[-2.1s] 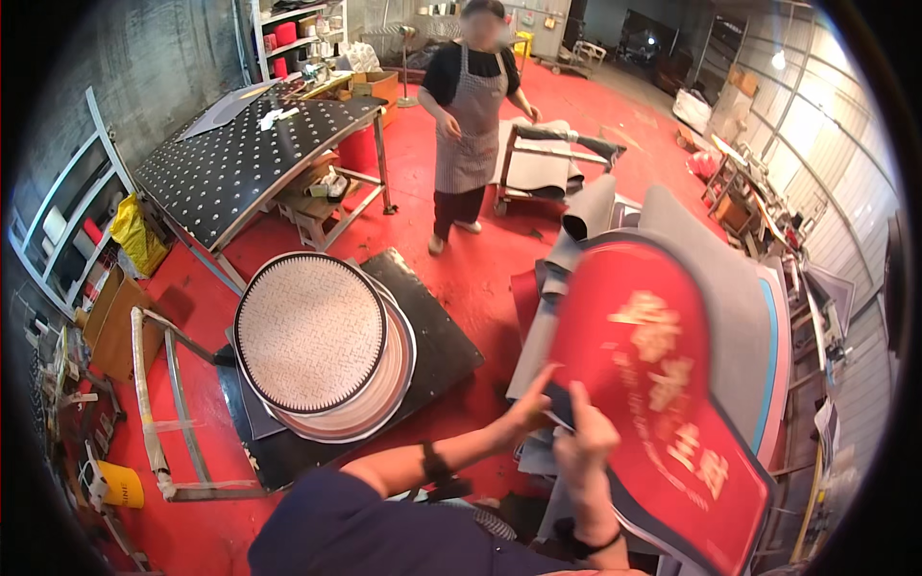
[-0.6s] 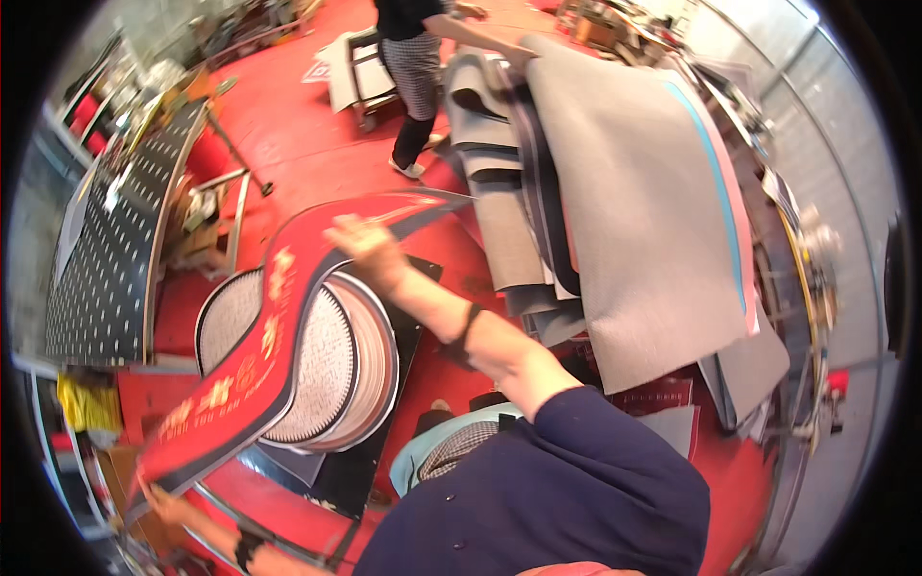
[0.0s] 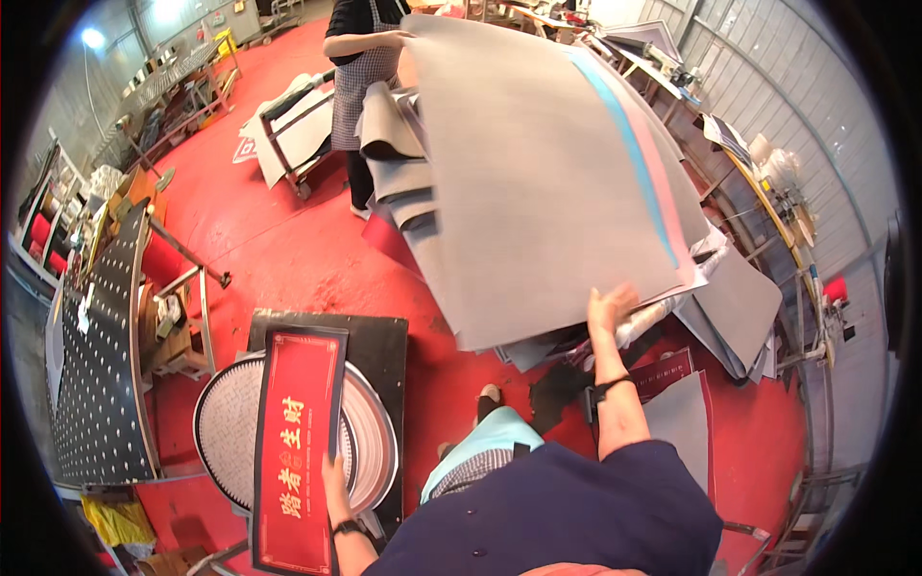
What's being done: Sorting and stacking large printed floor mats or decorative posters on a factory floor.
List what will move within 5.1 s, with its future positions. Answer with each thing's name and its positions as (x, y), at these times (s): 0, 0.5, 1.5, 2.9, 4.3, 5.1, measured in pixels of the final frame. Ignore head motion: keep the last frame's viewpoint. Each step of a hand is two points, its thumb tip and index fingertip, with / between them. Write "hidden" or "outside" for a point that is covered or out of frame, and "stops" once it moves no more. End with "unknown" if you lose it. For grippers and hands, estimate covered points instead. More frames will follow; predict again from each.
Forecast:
red mat with gold Chinese characters: (297, 446) (316, 387) stops
navy mat with pink stripe and gray backing: hidden hidden (589, 219) (559, 164) (552, 164) (563, 158)
left hand: (340, 457)/(331, 447) (465, 259)/(433, 233) (400, 159)/(387, 165) (488, 155)/(484, 153) (459, 175)/(450, 168) (504, 152)/(502, 149)
right hand: (593, 291)/(629, 284) (558, 188)/(580, 166) (564, 234)/(583, 231) (600, 190)/(592, 182) (516, 208)/(533, 178) (578, 188)/(574, 163)

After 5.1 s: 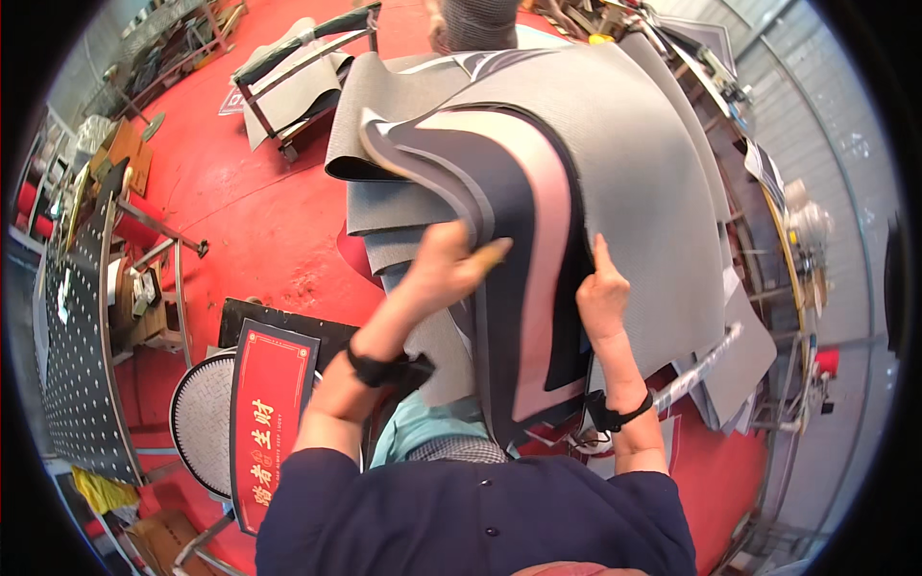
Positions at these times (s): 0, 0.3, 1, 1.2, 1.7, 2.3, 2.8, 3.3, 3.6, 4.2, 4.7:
navy mat with pink stripe and gray backing: (591, 238) (481, 277) (359, 339) (366, 332) (284, 423) (275, 470) (367, 441) stops
blue bordered mat with gray backing: hidden hidden (638, 329) (638, 329) (638, 329) (638, 329) (638, 329) (638, 329) (638, 329) (649, 228) (612, 185)
left hand: (506, 245)/(504, 234) (281, 341)/(279, 317) (253, 488)/(243, 475) (258, 485)/(252, 476) (282, 575)/(277, 572) (362, 512)/(369, 505) (395, 382)/(391, 369) (533, 302)/(517, 293) (538, 265)/(527, 261) (579, 177)/(574, 174) (431, 164)/(414, 140)
right hand: (599, 274)/(602, 238) (448, 354)/(450, 312) (511, 274)/(527, 253) (506, 262)/(517, 251) (317, 329)/(325, 313) (226, 476)/(191, 461) (625, 304)/(641, 295) (623, 318)/(644, 298) (621, 317)/(642, 293) (663, 263)/(665, 270) (597, 217)/(601, 224)

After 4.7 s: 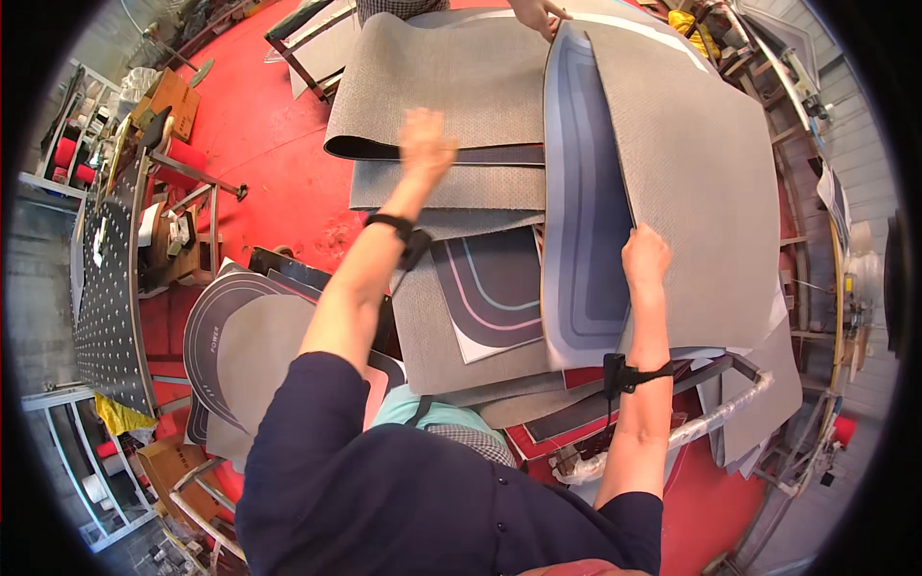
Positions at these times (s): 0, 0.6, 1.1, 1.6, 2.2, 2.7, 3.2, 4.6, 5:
blue bordered mat with gray backing: (655, 194) (625, 155) (544, 135) (544, 135) hidden hidden hidden hidden hidden
red mat with dark border and gray backing: (439, 86) (419, 94) (318, 315) (257, 339) (245, 380) (290, 423) stops
gray-backed mats with white edge: hidden hidden hidden hidden (514, 139) (557, 143) (547, 160) (541, 148) (552, 138)
left hand: (444, 136)/(425, 109) (349, 147)/(350, 149) (232, 355)/(234, 338) (194, 422)/(194, 407) (252, 501)/(242, 503) (354, 190)/(333, 185) (271, 243)/(282, 234) (338, 195)/(324, 203) (363, 188)/(366, 189)
right hand: (633, 225)/(637, 235) (534, 209)/(539, 190) (554, 239)/(529, 219) (483, 252)/(486, 252) (307, 321)/(311, 305) (578, 235)/(582, 230) (646, 226)/(624, 216) (702, 180)/(695, 184) (697, 162)/(698, 162)

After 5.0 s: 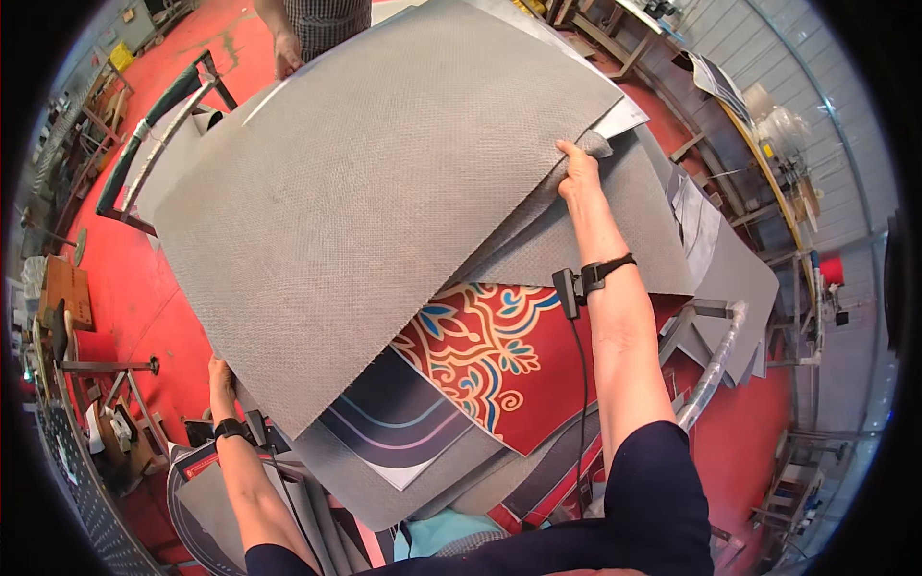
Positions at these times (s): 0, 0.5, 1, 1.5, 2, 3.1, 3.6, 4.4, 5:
gray-backed mats with white edge: (382, 202) (486, 321) (520, 340) (583, 374) (764, 301) (735, 310) stops
red ornate patterned mat with gray backing: (526, 324) (526, 324) (526, 324) (526, 324) (526, 324) (526, 324) (526, 324) (521, 216) (506, 253)
left hand: (230, 347)/(235, 344) (321, 499)/(315, 480) (391, 505)/(393, 488) (410, 551)/(415, 517) (772, 381)/(762, 362) (393, 457)/(387, 437) (116, 411)/(156, 330) (380, 332)/(387, 322) (341, 310)/(345, 315)
right hand: (557, 141)/(558, 139) (709, 296)/(706, 279) (748, 382)/(740, 375) (808, 396)/(813, 382) unknown

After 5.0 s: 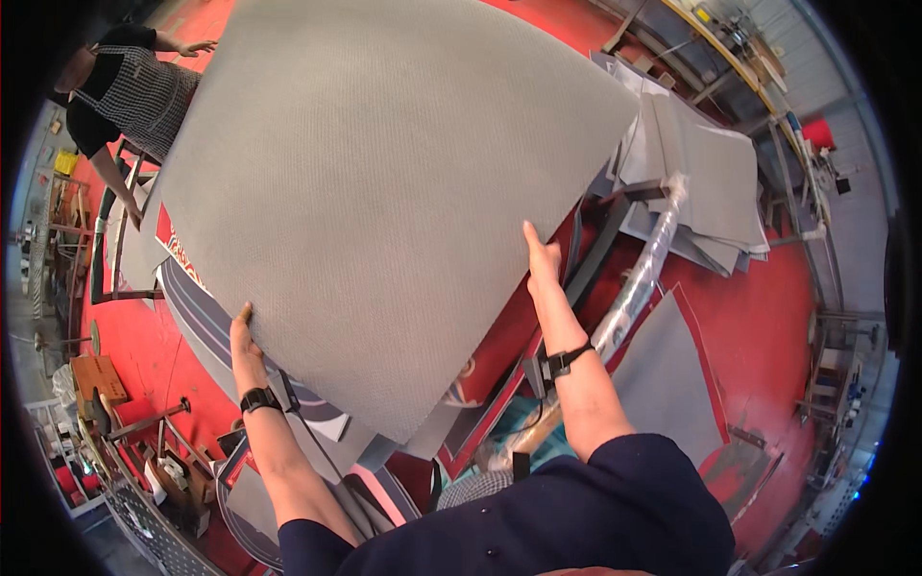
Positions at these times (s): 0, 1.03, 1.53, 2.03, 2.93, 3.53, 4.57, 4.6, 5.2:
red ornate patterned mat with gray backing: (389, 202) (377, 299) (631, 403) (694, 429) (658, 346) stops
light blue edged mat with gray backing: hidden hidden hidden hidden (440, 320) (440, 320) (387, 239) (381, 232) (311, 243)
left hand: (250, 302)/(261, 304) (165, 430)/(171, 406) (529, 505)/(527, 487) (642, 543)/(636, 535) (383, 496)/(389, 485) (359, 438)/(366, 426) (350, 440)/(357, 439) (344, 442)/(353, 441) (367, 560)/(376, 544)
right hand: (525, 225)/(542, 236) (650, 330)/(659, 311) (849, 470)/(855, 452) (763, 474)/(769, 467) (548, 464)/(550, 446) (585, 420)/(580, 405) (526, 212)/(521, 206) (528, 212)/(521, 204) (477, 191)/(487, 176)

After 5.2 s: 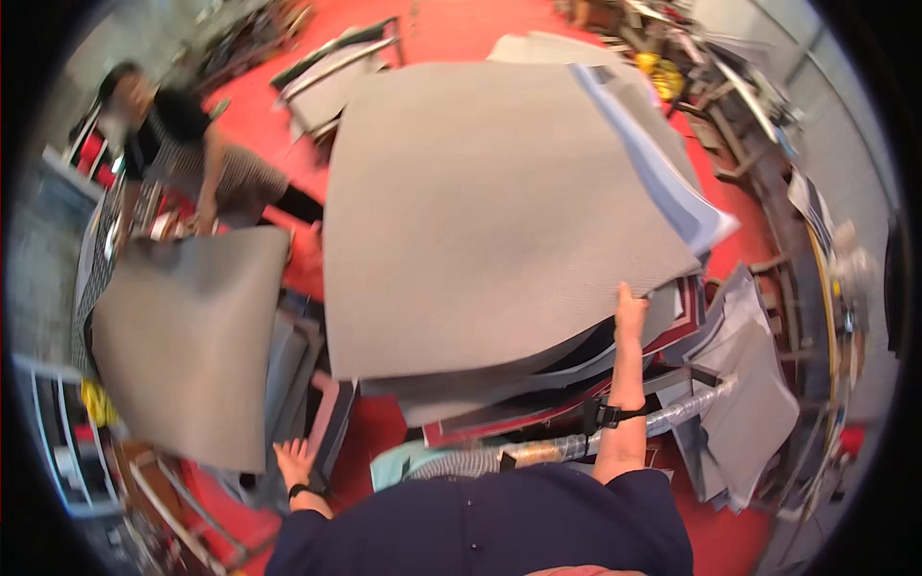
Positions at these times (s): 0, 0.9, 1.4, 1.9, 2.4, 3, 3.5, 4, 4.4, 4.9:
light blue edged mat with gray backing: (504, 216) (412, 204) (390, 206) (368, 198) hidden hidden hidden (452, 20) stops
white striped mat with gray backing: hidden (581, 194) (581, 194) (581, 194) (581, 194) (499, 218) (510, 214) (516, 207) (500, 200) (508, 198)
left hand: (271, 442)/(286, 441) (343, 308)/(338, 315) (318, 293)/(338, 300) (256, 266)/(283, 252) (412, 285)/(396, 283) (411, 275)/(417, 280) (413, 277)/(421, 279) (411, 288)/(419, 290) stops
right hand: (625, 283)/(634, 281) (509, 313)/(501, 271) (476, 380)/(455, 353) (434, 352)/(420, 324) (542, 334)/(565, 327) (552, 309)/(550, 306) (721, 139)/(706, 110) (719, 237)/(721, 221) (703, 218)/(699, 206) (686, 233)/(686, 220)

